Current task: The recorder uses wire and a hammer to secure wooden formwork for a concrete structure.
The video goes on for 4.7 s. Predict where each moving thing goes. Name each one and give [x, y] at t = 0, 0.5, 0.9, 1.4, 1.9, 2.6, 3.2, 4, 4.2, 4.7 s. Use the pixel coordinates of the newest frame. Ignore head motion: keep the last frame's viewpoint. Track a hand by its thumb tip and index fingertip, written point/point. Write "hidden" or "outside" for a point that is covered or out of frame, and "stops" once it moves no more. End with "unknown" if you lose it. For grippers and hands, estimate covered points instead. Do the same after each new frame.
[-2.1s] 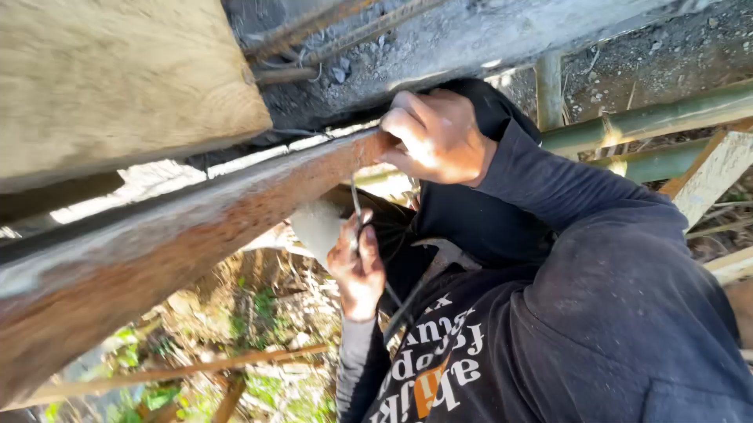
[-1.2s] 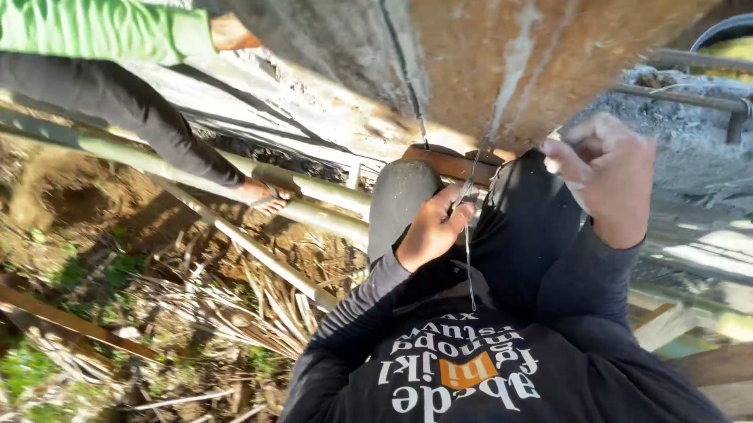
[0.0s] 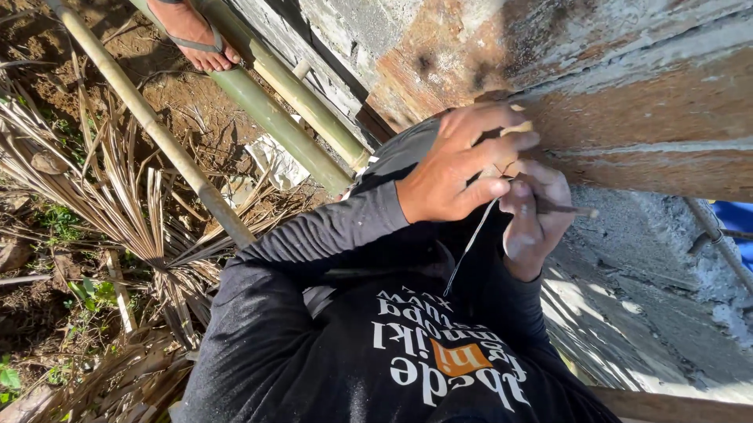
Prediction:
claw hammer: [400, 273] [400, 273] [400, 273] [400, 273] [400, 273] [432, 268] [456, 265] [273, 208] [357, 225] [402, 100]
chisel with pale-capped handle: [547, 208] [655, 208] [650, 210] [652, 245] [499, 161] [453, 81] [473, 69] [480, 69] [477, 71] [475, 58]
cement-stained wooden formwork panel: [576, 94] [597, 87] [603, 87] [595, 81] [605, 98] stops
left hand: [507, 184]/[530, 139] [448, 60]/[433, 14] [452, 65]/[428, 24] [461, 56]/[434, 0] [455, 170]/[461, 126] [428, 210]/[417, 178] [452, 283]/[461, 258] [293, 207]/[298, 163] [388, 207]/[382, 186] [392, 131]/[370, 104]
right hand: [514, 183]/[513, 171] [661, 208]/[695, 184] [679, 209]/[708, 187] [685, 251]/[689, 208] [507, 146]/[481, 132] [460, 67]/[434, 86] [471, 44]/[431, 72] [484, 38]/[447, 67] [489, 38]/[452, 64] [483, 32]/[453, 55]

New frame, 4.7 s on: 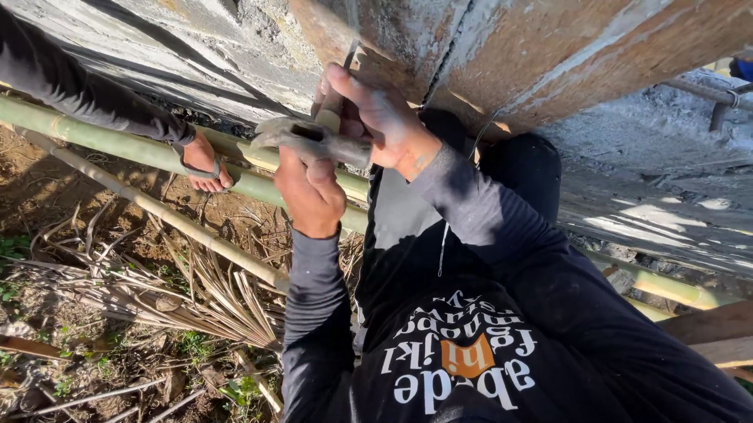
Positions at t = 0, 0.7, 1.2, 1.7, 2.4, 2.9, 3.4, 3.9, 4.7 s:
claw hammer: [313, 147] [269, 281] [315, 132] [305, 159] [262, 144] [274, 163] [317, 138] [342, 153] [305, 233]
chisel with pale-capped handle: [337, 94] [334, 102] [340, 83] [340, 83] [340, 83] [340, 83] [340, 83] [333, 120] [350, 104]
length of tie wire: [447, 229] [447, 229] [448, 212] [455, 215] [436, 216] stops
left hand: [310, 181]/[285, 165] [260, 324]/[263, 265] [320, 138]/[321, 127] [299, 187]/[296, 165] [334, 129]/[309, 116] [318, 175]/[310, 111] [308, 205]/[307, 145] [359, 219]/[333, 184] [319, 224]/[307, 212]
right hand: [340, 64]/[329, 93] [351, 90]/[322, 95] [495, 133]/[490, 123] [461, 163]/[467, 147] [352, 103]/[347, 106] [353, 95]/[329, 115] [365, 103]/[358, 94] [311, 176]/[320, 173] [329, 142]/[326, 140]

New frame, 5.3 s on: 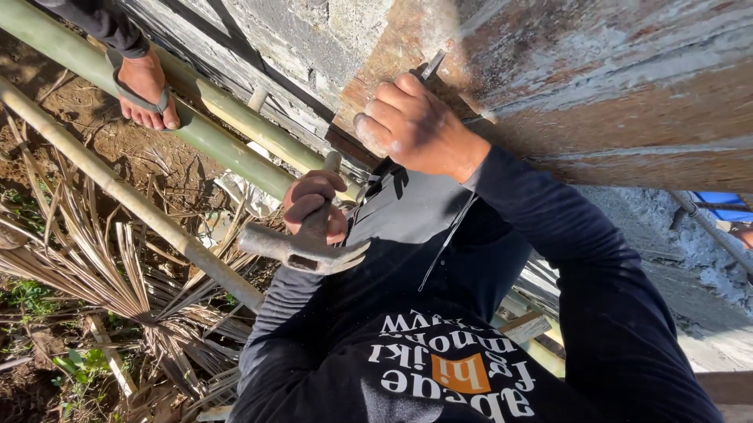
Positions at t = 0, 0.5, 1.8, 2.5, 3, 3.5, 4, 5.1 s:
claw hammer: [311, 233] [315, 230] [373, 167] [346, 228] [382, 171] [320, 254] [375, 165] [335, 188]
chisel with pale-capped handle: [406, 100] [404, 110] [392, 119] [400, 120] [421, 108] [411, 97] [412, 117] [434, 119]
left hand: [344, 217]/[324, 194] [344, 197]/[339, 190] [379, 166]/[368, 167] [351, 218]/[349, 212] [361, 193]/[349, 183] [350, 207]/[345, 202] [370, 161]/[361, 168] [352, 184]/[348, 184]
right hand: [372, 132]/[368, 125] [377, 132]/[378, 126] [381, 137]/[385, 130] [388, 130]/[399, 126] [392, 125]/[403, 121] [390, 102]/[392, 87] [383, 123]/[379, 103] [392, 136]/[411, 143]

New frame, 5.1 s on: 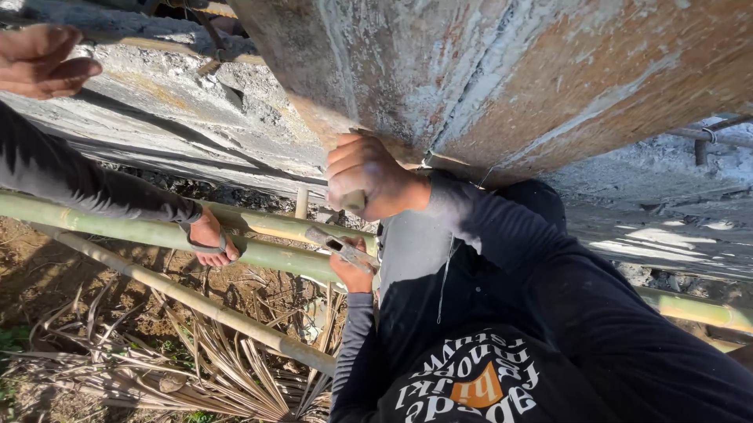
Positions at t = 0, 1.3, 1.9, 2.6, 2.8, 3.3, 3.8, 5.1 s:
claw hammer: [346, 250] [330, 252] [292, 265] [303, 312] [323, 225] [318, 232] [321, 314] [303, 247]
chisel with pale-capped handle: [354, 179] [342, 207] [331, 168] [351, 170] [342, 166] [348, 175] [349, 165] [352, 220]
left hand: [359, 241]/[356, 242] [341, 254]/[334, 249] [300, 262]/[312, 245] [340, 268]/[318, 241] [348, 289]/[333, 271] [336, 227]/[314, 226] [358, 265]/[337, 264] [309, 255]/[319, 252]
right hand: [331, 205]/[347, 203] [333, 257]/[315, 253] [296, 199]/[282, 184] [308, 192]/[312, 178] [310, 192]/[306, 178] [316, 192]/[312, 175] [325, 178]/[318, 168] [343, 275]/[355, 267]

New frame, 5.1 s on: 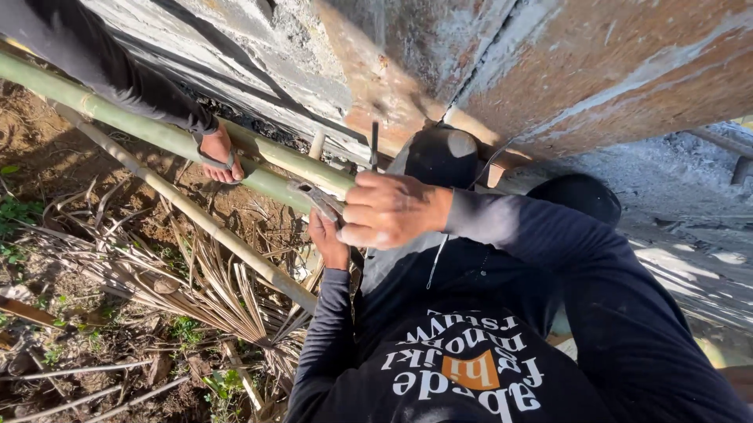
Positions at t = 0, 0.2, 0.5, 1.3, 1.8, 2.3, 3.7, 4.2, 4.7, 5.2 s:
claw hammer: [322, 206] [331, 217] [313, 223] [339, 180] [327, 180] [343, 194] [346, 199] [327, 223] [330, 217] [335, 217]
chisel with pale-capped handle: [372, 182] [341, 141] [343, 124] [356, 134] [362, 127] [388, 124] [372, 111] [375, 121] [369, 119] [358, 124]
left hand: [326, 214]/[336, 215] [327, 219]/[338, 216] [312, 225]/[322, 218] [353, 194]/[346, 177] [337, 184]/[342, 173] [348, 200]/[349, 177] [347, 202]/[358, 205] [318, 219]/[332, 219] [327, 215]/[342, 217] [332, 218]/[345, 227]
right hand: [351, 232]/[364, 227] [321, 191]/[307, 180] [327, 161]/[309, 152] [337, 138]/[334, 127] [356, 129]/[344, 116] [360, 135]/[367, 132] [350, 142]/[354, 139] [332, 140]/[372, 142] [328, 137]/[370, 140] [312, 121]/[354, 138]

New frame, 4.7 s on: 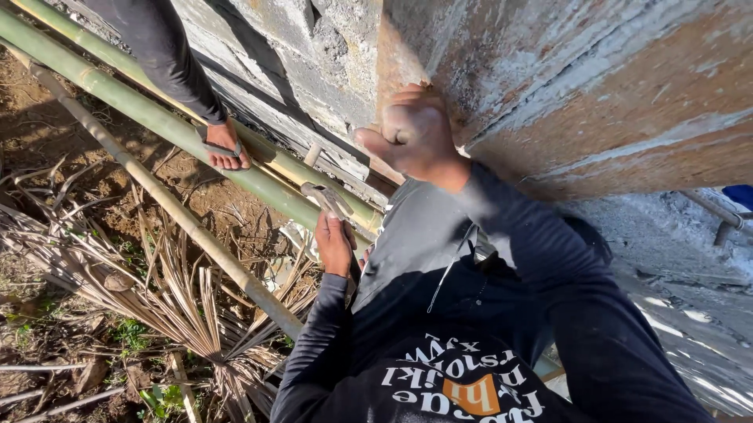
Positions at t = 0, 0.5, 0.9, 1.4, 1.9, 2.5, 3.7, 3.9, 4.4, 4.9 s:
claw hammer: [333, 214] [338, 215] [334, 204] [334, 226] [335, 151] [360, 163] [350, 177] [353, 180] [340, 193] [349, 193]
chisel with pale-capped handle: [406, 123] [396, 127] [398, 177] [390, 132] [406, 118] [404, 122] [394, 114] [396, 102] [396, 100] [387, 80]
left hand: [330, 211]/[345, 215] [336, 216]/[346, 226] [337, 208]/[346, 219] [328, 223]/[338, 216] [351, 170]/[334, 141] [355, 197]/[359, 178] [355, 193]/[358, 173] [356, 194]/[362, 176] [344, 203]/[345, 185] [353, 201]/[357, 187]
right hand: [362, 134]/[403, 144] [351, 116]/[388, 140] [340, 223]/[366, 216] [332, 167]/[369, 169] [381, 130]/[389, 116] [382, 123]/[388, 108] [344, 157]/[375, 147] [342, 137]/[373, 130] [345, 119]/[383, 115] [356, 121]/[364, 104]

